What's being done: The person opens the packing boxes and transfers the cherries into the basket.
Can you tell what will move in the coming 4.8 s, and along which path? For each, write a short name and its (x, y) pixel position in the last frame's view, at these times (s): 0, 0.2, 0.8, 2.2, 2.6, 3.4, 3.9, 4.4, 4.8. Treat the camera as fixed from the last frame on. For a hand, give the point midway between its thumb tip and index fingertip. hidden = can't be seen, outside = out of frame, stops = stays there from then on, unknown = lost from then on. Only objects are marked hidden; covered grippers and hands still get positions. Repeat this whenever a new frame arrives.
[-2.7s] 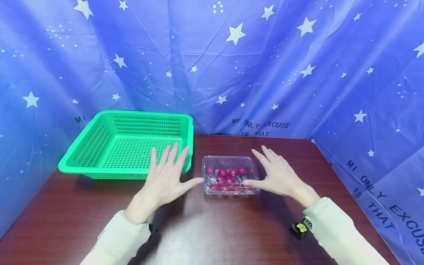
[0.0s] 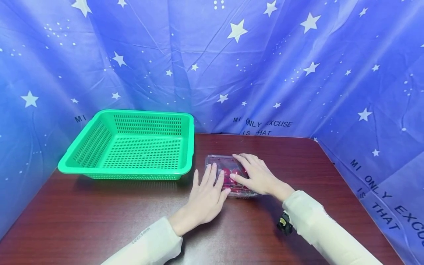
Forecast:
left hand: (231, 181) (231, 180) (226, 177) (222, 166) (222, 165) unknown
right hand: (238, 166) (239, 166) (244, 166) (244, 177) (241, 181) (238, 190) (237, 190) (236, 189) (227, 189)

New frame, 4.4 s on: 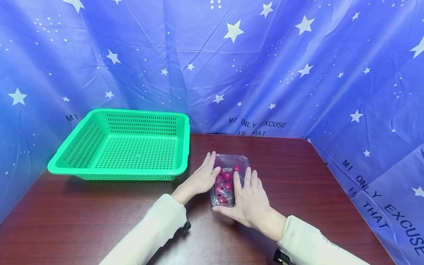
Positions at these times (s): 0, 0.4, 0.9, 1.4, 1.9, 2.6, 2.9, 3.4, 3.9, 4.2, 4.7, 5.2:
left hand: (223, 159) (214, 164) (214, 184) (218, 188) (218, 188) (215, 186) stops
right hand: (231, 190) (222, 190) (219, 187) (218, 187) (218, 185) (217, 183) (219, 183) (219, 182) stops

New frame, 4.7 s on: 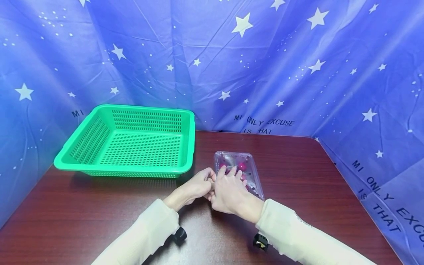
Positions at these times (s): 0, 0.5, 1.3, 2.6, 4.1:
right hand: (222, 179) (222, 179) (224, 178) (231, 174) (279, 162)

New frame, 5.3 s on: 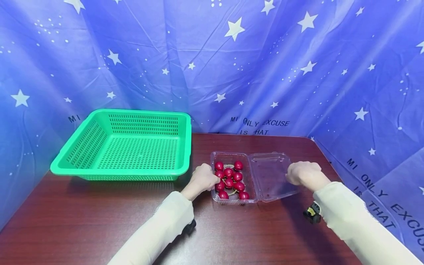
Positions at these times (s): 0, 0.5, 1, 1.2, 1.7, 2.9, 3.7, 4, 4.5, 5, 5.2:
left hand: (220, 184) (221, 184) (221, 184) (221, 184) (221, 184) (221, 184) (222, 183) (222, 183) (220, 173) (229, 162) (232, 161)

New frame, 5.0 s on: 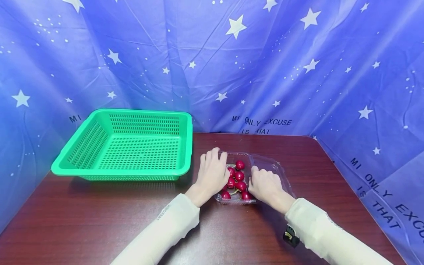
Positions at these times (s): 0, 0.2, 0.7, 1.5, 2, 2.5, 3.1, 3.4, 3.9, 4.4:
left hand: (230, 162) (233, 161) (234, 165) (232, 169) (232, 171) (232, 171) (232, 173) (232, 172) (235, 168) (236, 158)

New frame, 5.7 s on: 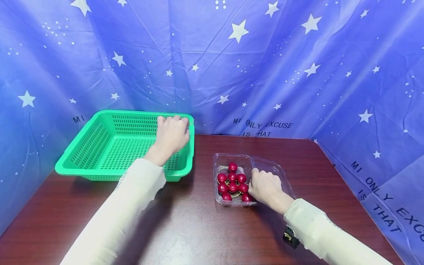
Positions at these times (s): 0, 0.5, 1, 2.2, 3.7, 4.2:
left hand: (192, 127) (161, 134) (152, 144) (151, 147) (187, 128) (212, 133)

